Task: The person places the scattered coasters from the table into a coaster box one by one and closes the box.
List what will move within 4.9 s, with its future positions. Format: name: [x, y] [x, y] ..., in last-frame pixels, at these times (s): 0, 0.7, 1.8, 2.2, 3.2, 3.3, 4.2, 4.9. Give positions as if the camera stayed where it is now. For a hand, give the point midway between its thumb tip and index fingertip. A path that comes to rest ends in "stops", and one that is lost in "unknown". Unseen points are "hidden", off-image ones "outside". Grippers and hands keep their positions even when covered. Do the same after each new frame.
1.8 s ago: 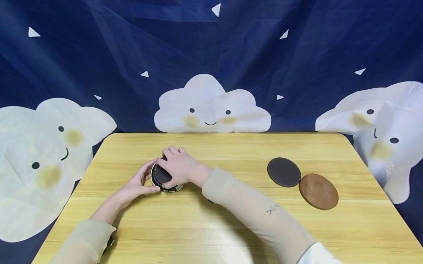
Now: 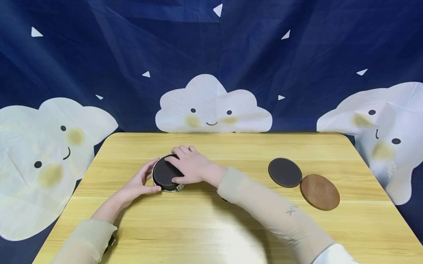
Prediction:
right hand: [167, 171] [198, 164] [244, 168] [257, 169] [271, 170] stops

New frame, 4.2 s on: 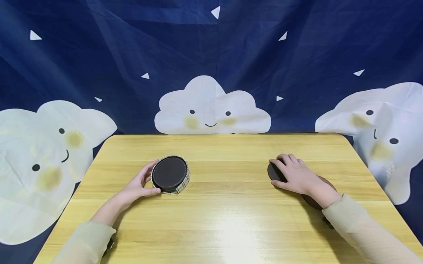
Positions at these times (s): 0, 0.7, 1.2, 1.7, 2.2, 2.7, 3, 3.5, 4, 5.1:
black round coaster: [283, 174] [283, 174] [280, 173] [269, 174] [258, 174] [247, 175] [240, 175] [230, 174] [215, 175] [181, 171]
right hand: [270, 171] [270, 172] [267, 172] [257, 174] [246, 174] [236, 175] [230, 176] [219, 176] [203, 178] [170, 177]

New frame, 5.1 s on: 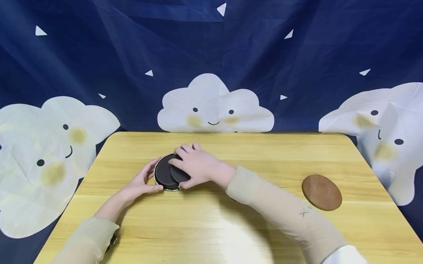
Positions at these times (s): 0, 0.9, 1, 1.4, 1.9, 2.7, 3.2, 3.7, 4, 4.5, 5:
black round coaster: [185, 169] [177, 169] [175, 170] stops
right hand: [172, 174] [164, 172] [163, 172] [158, 174] [156, 175] [157, 177] [157, 177] [163, 173] [173, 171] [197, 169] [230, 169]

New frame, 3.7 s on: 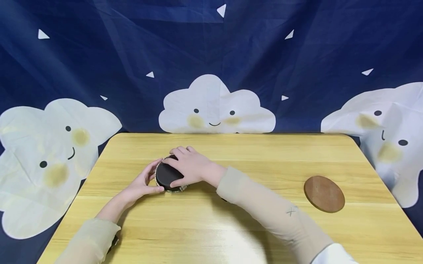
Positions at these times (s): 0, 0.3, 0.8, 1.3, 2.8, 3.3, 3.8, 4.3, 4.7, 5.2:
right hand: [164, 175] [174, 172] [198, 170] [231, 170] [295, 176] [305, 180] [310, 185] stops

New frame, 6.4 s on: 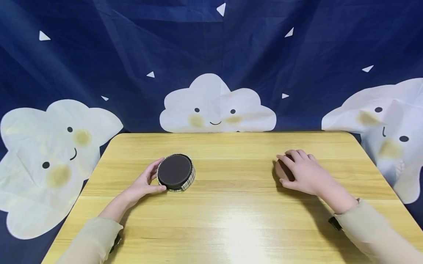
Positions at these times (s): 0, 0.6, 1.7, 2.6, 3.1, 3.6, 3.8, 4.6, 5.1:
brown round coaster: [292, 172] [267, 165] [228, 157] [193, 162] [178, 168] [174, 170] stops
right hand: [279, 168] [254, 163] [215, 157] [182, 163] [167, 172] [161, 176] [160, 176] stops

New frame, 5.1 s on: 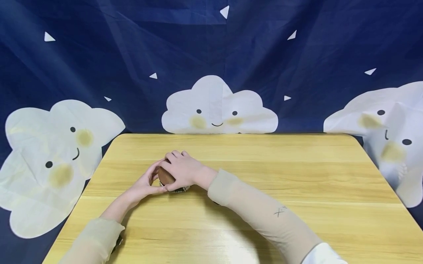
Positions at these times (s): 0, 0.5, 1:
right hand: [159, 177] [161, 174] [180, 164]

